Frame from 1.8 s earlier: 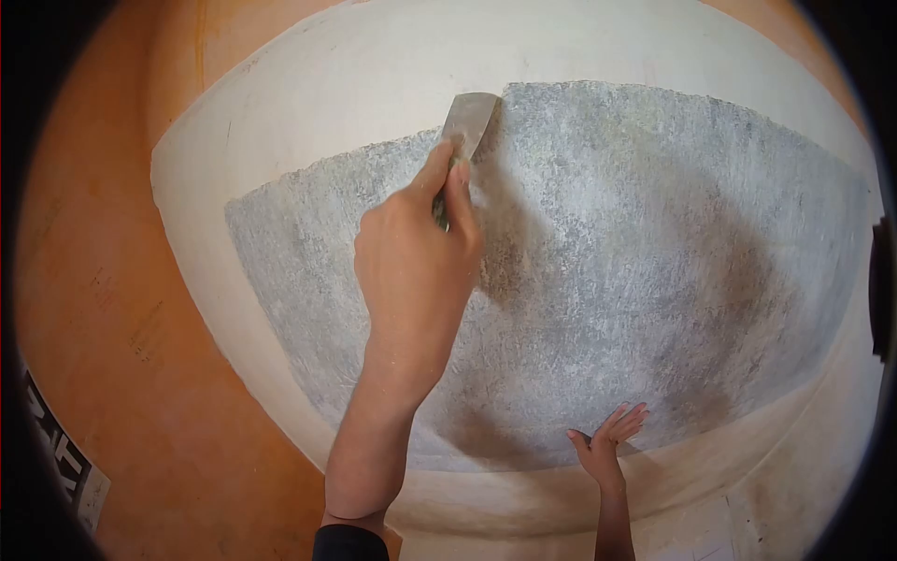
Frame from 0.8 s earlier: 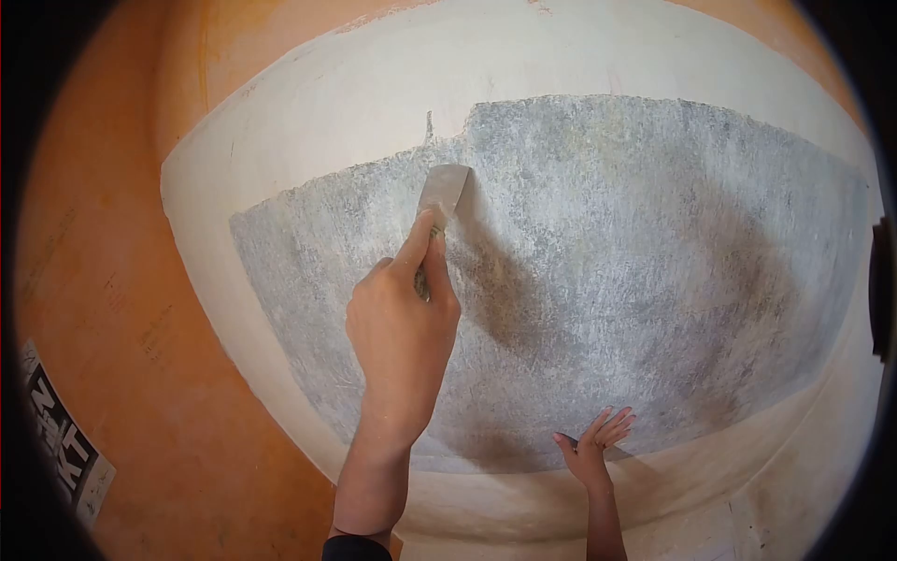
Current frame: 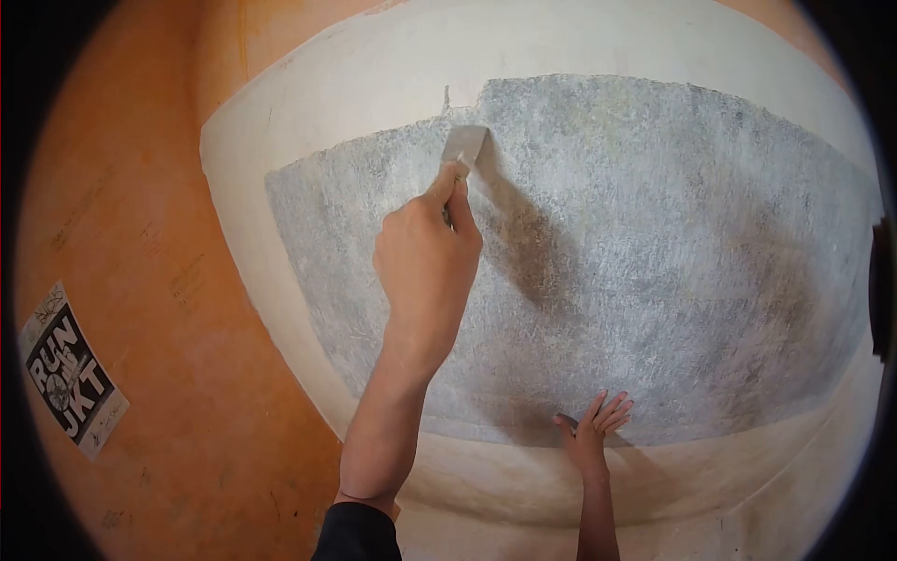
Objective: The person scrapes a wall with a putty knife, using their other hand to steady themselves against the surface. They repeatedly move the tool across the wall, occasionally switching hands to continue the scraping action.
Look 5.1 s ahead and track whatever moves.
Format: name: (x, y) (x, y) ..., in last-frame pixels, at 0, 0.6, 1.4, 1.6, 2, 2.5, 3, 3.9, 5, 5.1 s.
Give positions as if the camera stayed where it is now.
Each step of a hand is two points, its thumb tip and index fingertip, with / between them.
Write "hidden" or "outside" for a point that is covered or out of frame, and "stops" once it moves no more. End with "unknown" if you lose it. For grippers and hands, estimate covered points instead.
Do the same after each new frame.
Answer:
putty knife with green handle: (458, 165) (468, 159) (457, 139) (452, 139) (439, 143) (442, 113) (461, 161) (473, 137) (482, 139) (480, 127)
left hand: (453, 173)/(451, 162) (466, 175)/(463, 159) (457, 156)/(448, 152) (462, 164)/(453, 160) (433, 168)/(433, 157) (450, 133)/(442, 127) (456, 167)/(456, 158) (480, 160)/(473, 154) (484, 154)/(475, 151) (487, 148)/(479, 143)
right hand: (555, 420)/(606, 390) (553, 422)/(605, 392) (555, 421)/(607, 393) (557, 420)/(605, 392) (568, 412)/(619, 381) (580, 419)/(621, 384) (584, 426)/(619, 393) unknown

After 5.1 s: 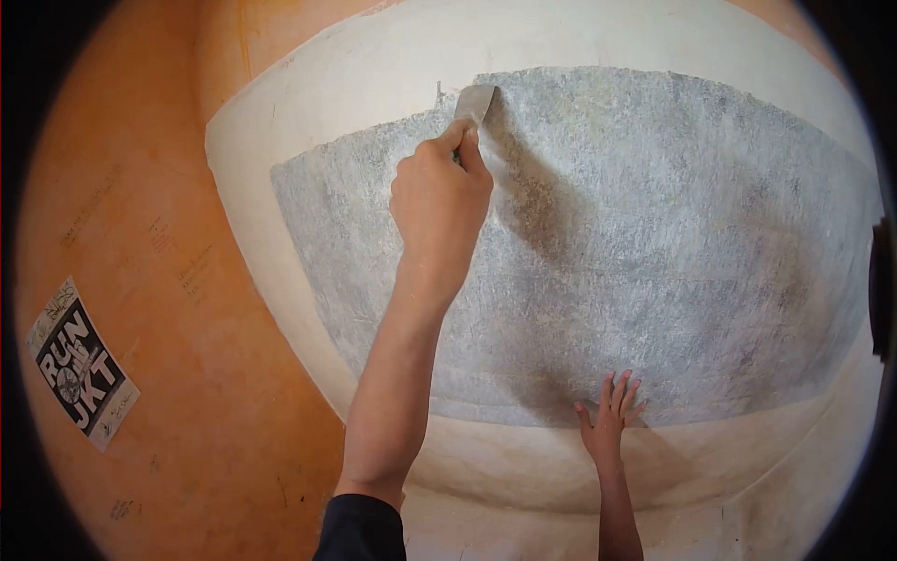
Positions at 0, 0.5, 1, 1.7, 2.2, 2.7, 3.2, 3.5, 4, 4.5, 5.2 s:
putty knife with green handle: (467, 119) (454, 119) (438, 135) (436, 134) (452, 136) (465, 126) (475, 112) (471, 111) (459, 125) (455, 121) (442, 119)
left hand: (473, 138)/(467, 133) (455, 134)/(449, 128) (436, 147)/(431, 141) (437, 154)/(432, 147) (449, 145)/(445, 142) (476, 149)/(468, 146) (490, 137)/(477, 131) (482, 124)/(469, 125) (471, 143)/(457, 142) (456, 138)/(453, 137) (446, 137)/(441, 133)

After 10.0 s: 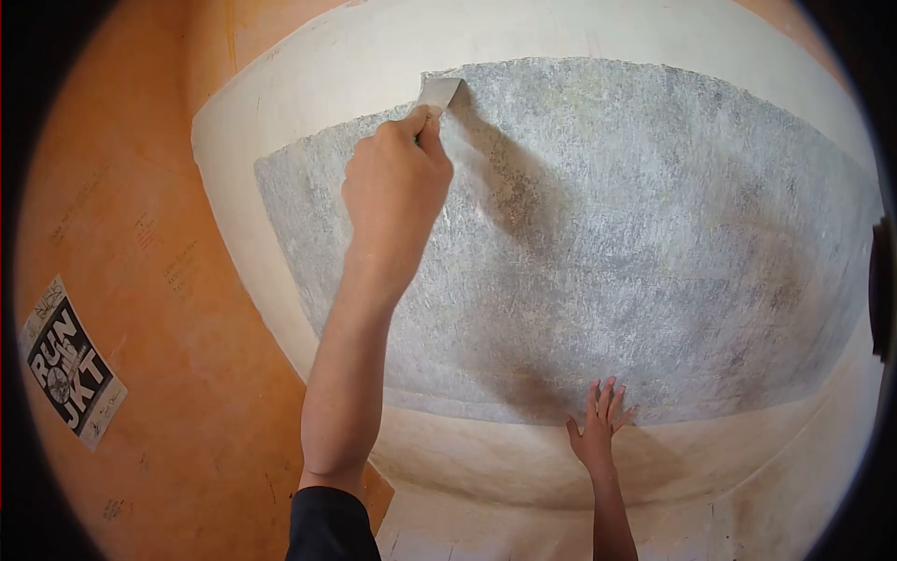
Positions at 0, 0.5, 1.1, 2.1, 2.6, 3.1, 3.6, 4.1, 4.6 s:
putty knife with green handle: (432, 107) (452, 98) (462, 100) (435, 104) (427, 108) (447, 118) (459, 92) (449, 171) (443, 319)
left hand: (430, 123)/(423, 118) (464, 119)/(457, 114) (464, 113)/(453, 112) (442, 123)/(435, 116) (435, 136)/(435, 125) (456, 145)/(448, 126) (466, 120)/(458, 104) (454, 199)/(446, 175) (436, 355)/(438, 331)
right hand: (569, 420)/(595, 383) (570, 421)/(597, 382) (570, 423)/(596, 383) (569, 423)/(594, 384) (564, 424)/(594, 385) (565, 424)/(595, 385) (564, 427)/(593, 388) (552, 428)/(586, 392) (448, 381)/(455, 361)

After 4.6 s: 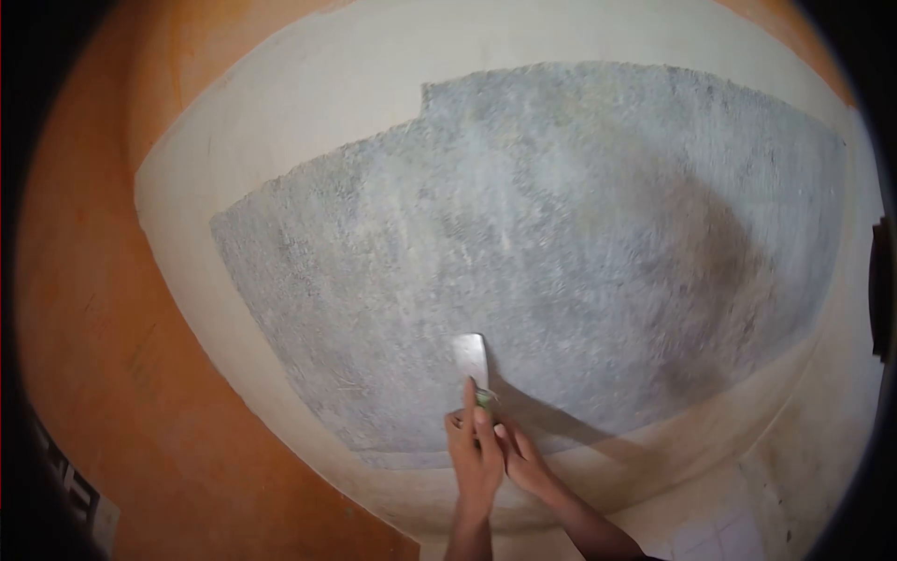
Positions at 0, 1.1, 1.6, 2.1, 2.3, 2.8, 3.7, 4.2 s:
putty knife with green handle: (475, 372) (465, 194) (443, 181) (406, 164) (416, 161) (412, 177) (386, 147) (389, 148)
left hand: (481, 413)/(470, 386) (359, 433)/(324, 423) (363, 434)/(316, 416) (356, 441)/(329, 422) (352, 442)/(327, 423) stops
right hand: (493, 436)/(492, 412) (483, 232)/(478, 189) (445, 206)/(454, 174) (410, 189)/(430, 162) (420, 194)/(441, 167) (413, 206)/(441, 182) (384, 177)/(419, 153) (383, 178)/(419, 160)

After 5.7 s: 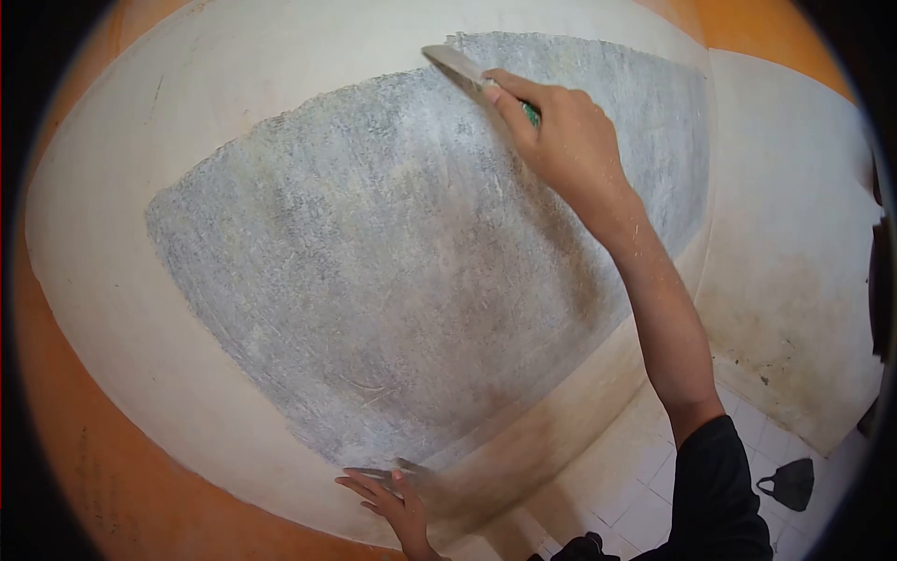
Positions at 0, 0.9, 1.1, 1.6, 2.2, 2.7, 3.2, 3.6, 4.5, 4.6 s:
putty knife with green handle: (481, 80) (482, 100) (476, 91) (469, 107) (468, 108) (470, 106) (457, 98) (460, 89) (461, 75) (465, 81)
right hand: (506, 96)/(503, 87) (500, 121)/(502, 109) (493, 105)/(493, 96) (485, 118)/(485, 108) (482, 117)/(481, 112) (481, 112)/(485, 106) (479, 108)/(476, 106) (475, 102)/(473, 99) (482, 94)/(479, 94) (480, 95)/(477, 95)

